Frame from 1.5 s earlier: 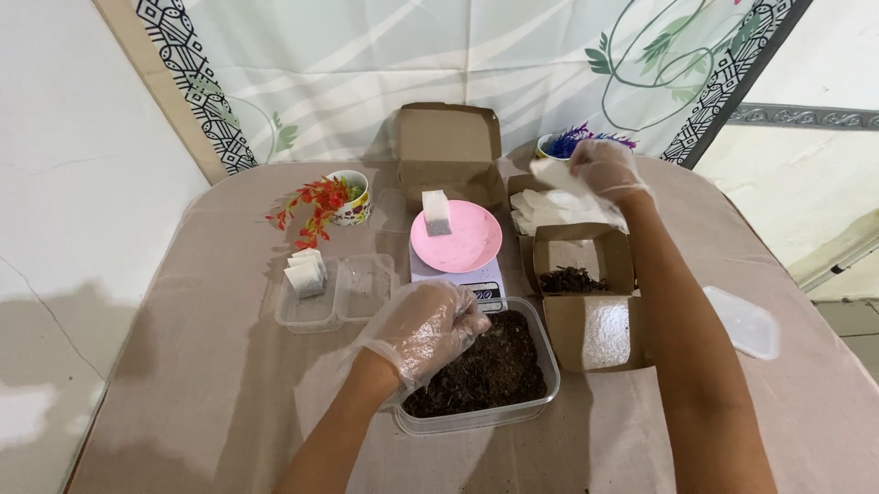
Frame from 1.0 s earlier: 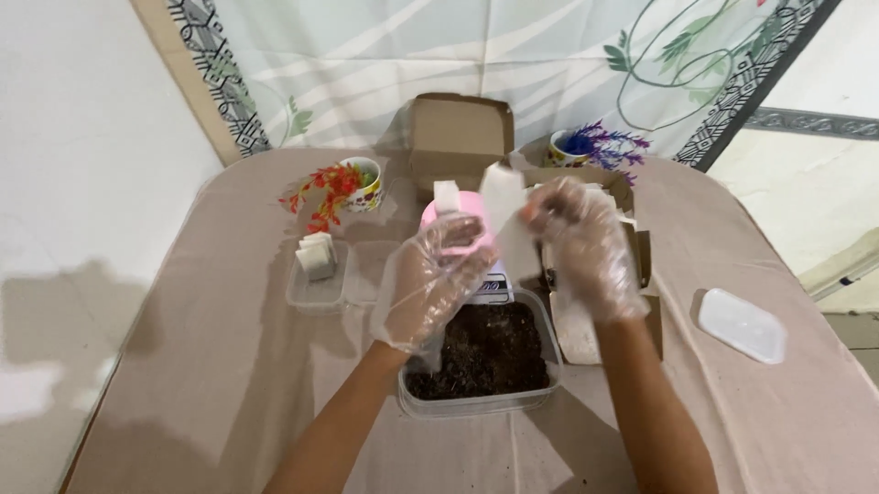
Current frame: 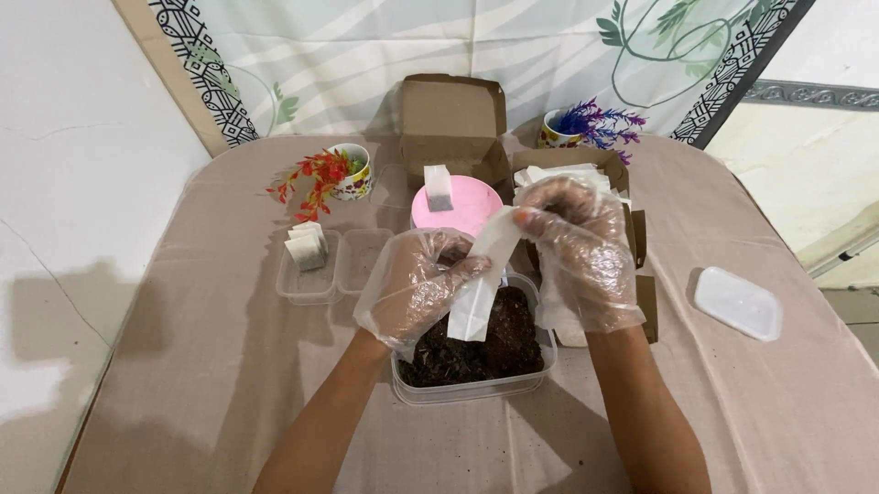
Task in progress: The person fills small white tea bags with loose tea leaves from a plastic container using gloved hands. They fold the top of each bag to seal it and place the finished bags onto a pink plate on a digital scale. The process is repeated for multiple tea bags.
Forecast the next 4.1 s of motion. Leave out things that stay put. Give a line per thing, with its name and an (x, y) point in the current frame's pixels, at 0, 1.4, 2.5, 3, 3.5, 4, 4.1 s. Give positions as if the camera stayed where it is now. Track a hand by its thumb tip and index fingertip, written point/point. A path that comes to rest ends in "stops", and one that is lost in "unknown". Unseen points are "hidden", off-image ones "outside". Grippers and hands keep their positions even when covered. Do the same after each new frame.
white paper tea bag: (481, 274) (458, 230) (492, 266) (475, 252) (473, 248) (503, 227) (495, 229)
left hand: (493, 256)/(484, 259) (454, 234)/(441, 247) (462, 237)/(473, 226) (462, 228)/(455, 212) (450, 232)/(454, 217) (435, 229)/(464, 226) (456, 245)/(477, 237)
right hand: (516, 209)/(522, 204) (468, 271)/(467, 273) (494, 247)/(482, 241) (484, 245)/(476, 237) (481, 246)/(478, 236) (511, 224)/(507, 216) (513, 224)/(504, 220)

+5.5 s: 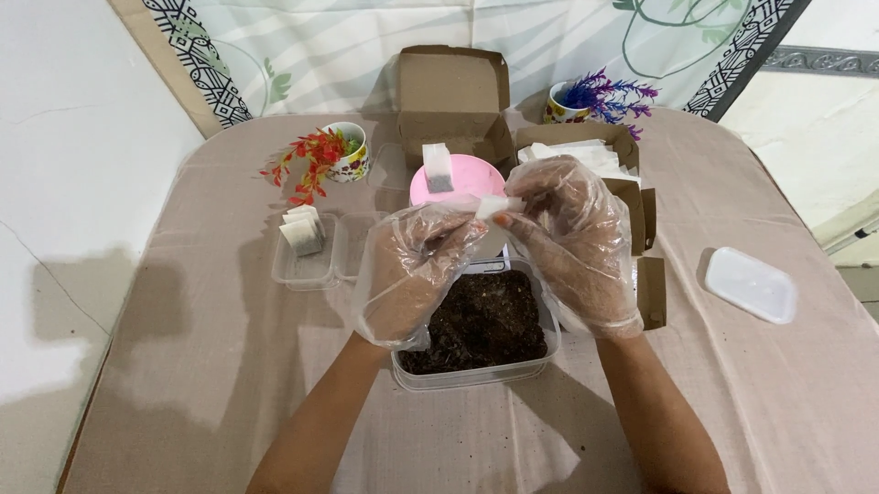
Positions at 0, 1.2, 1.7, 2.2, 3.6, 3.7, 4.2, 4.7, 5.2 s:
white paper tea bag: (492, 220) (488, 228) (491, 227) (486, 230) (482, 248) (484, 237) (482, 232) (485, 229) (487, 226)
left hand: (493, 228)/(479, 216) (489, 225)/(485, 213) (490, 241)/(482, 238) (492, 231)/(487, 217) (452, 229)/(458, 226) (461, 236)/(465, 231) (481, 234)/(475, 222) (478, 233)/(479, 232) (475, 240)/(487, 219)
right hand: (494, 209)/(516, 182) (488, 212)/(515, 216) (489, 209)/(513, 212) (483, 213)/(504, 208) (490, 237)/(496, 233) (492, 213)/(500, 215) (473, 223)/(485, 219) (472, 229)/(481, 224) (477, 234)/(482, 228)

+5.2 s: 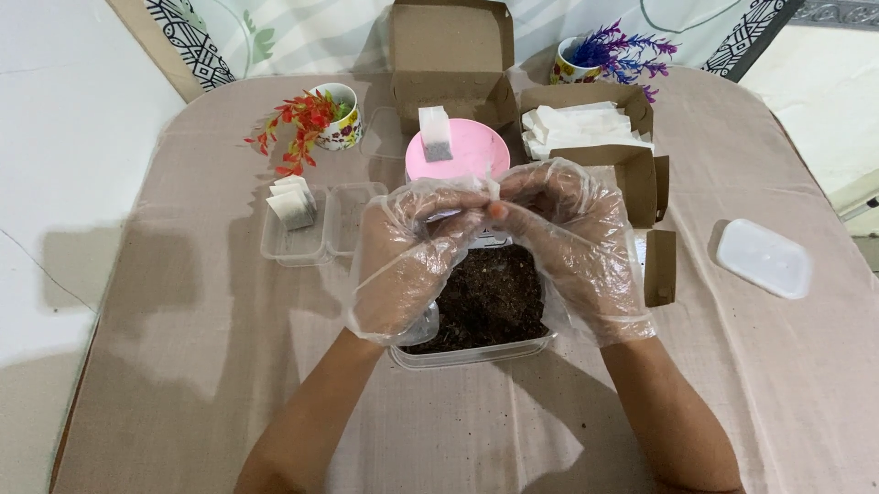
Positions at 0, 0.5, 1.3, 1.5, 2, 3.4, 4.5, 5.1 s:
left hand: (477, 215)/(490, 191) (484, 218)/(478, 192) (480, 210)/(477, 196) (480, 212)/(480, 196) (481, 210)/(480, 196) (498, 221)/(485, 220) (494, 230)/(503, 211) (489, 229)/(505, 224)
right hand: (479, 209)/(484, 202) (484, 209)/(488, 202) (488, 208)/(489, 204) (496, 203)/(493, 198) (480, 212)/(484, 200) (529, 202)/(525, 189) (507, 220)/(512, 209) (509, 225)/(530, 220)

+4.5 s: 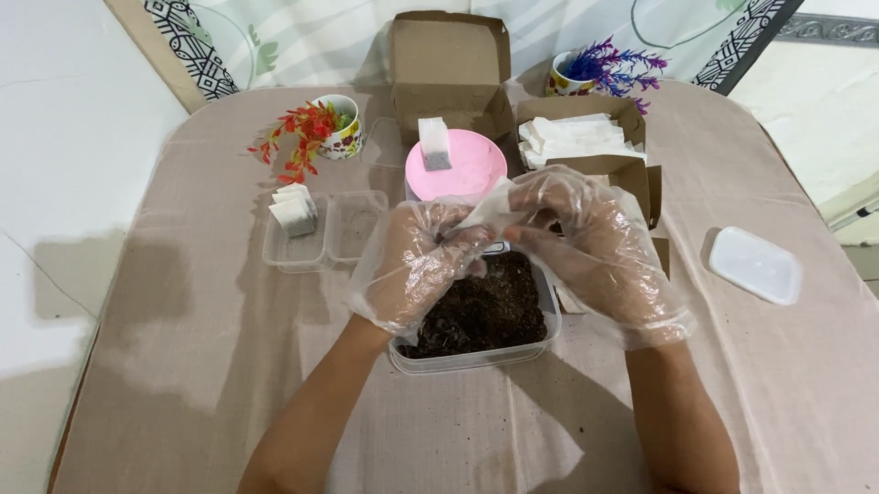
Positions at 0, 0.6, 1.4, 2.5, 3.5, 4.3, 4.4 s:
white paper tea bag: (490, 211) (501, 211) (503, 206) (487, 194) (468, 180) (460, 177) (460, 176)
left hand: (493, 236)/(501, 218) (487, 234)/(503, 229) (488, 205)/(509, 211) (479, 203)/(491, 197) (458, 189)/(464, 190) (449, 186)/(449, 183) (450, 186)/(451, 183)
right hand: (505, 225)/(510, 215) (507, 230)/(527, 226) (515, 224)/(528, 208) (507, 219)/(516, 214) (518, 248)/(490, 249) (477, 295)/(476, 277) (485, 288)/(479, 270)

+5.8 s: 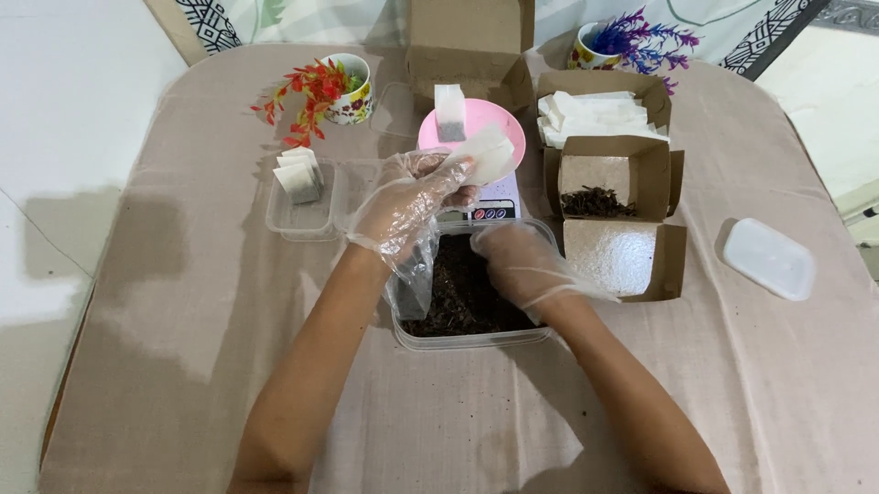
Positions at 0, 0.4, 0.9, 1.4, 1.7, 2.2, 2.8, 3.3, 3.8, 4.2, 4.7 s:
white paper tea bag: (482, 155) (472, 171) (496, 227) (494, 229) (496, 233) (501, 238) (501, 240) (495, 229) (487, 222) stops
left hand: (476, 162)/(472, 164) (446, 181)/(461, 173) (482, 232)/(468, 247) (481, 235)/(467, 249) (487, 237)/(476, 252) (491, 240)/(470, 261) (500, 243)/(489, 252) (486, 235)/(490, 231) (473, 224)/(480, 222) (474, 221)/(477, 222) (471, 229)/(471, 229)
right hand: (488, 261)/(489, 259) (497, 256)/(487, 249) (528, 233)/(519, 227) (522, 236)/(518, 226) (531, 230)/(523, 222) (554, 233)/(521, 227) (550, 235)/(530, 232) (543, 241)/(522, 244) (511, 289)/(509, 277) (500, 285)/(503, 276) (527, 248)/(515, 241)

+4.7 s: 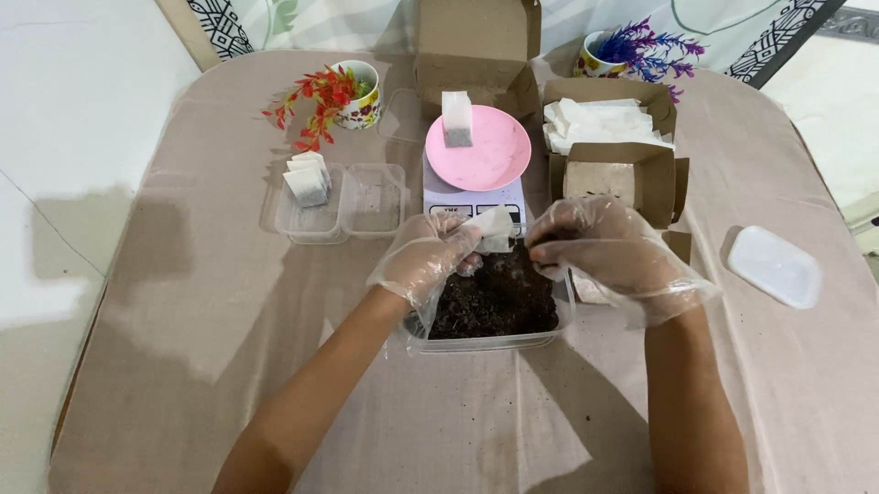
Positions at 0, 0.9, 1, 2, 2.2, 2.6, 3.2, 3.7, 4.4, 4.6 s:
white paper tea bag: (490, 229) (502, 241) (502, 241) (502, 238) (502, 237) (502, 245) (515, 239) (497, 233) (491, 227) (501, 232)
left hand: (476, 233)/(477, 233) (488, 243)/(492, 259) (492, 242)/(490, 262) (491, 240)/(499, 238) (492, 241)/(495, 237) (501, 245)/(496, 240) (495, 272)/(505, 250) (494, 264)/(501, 250) (504, 243)/(501, 248) (488, 259)/(490, 241)
right hand: (532, 252)/(520, 245) (552, 243)/(517, 241) (551, 243)/(516, 241) (570, 235)/(541, 228) (547, 246)/(525, 237) (512, 274)/(521, 252) (534, 239)/(538, 241) (535, 241)/(520, 239) (508, 265)/(504, 271) (513, 270)/(512, 247)

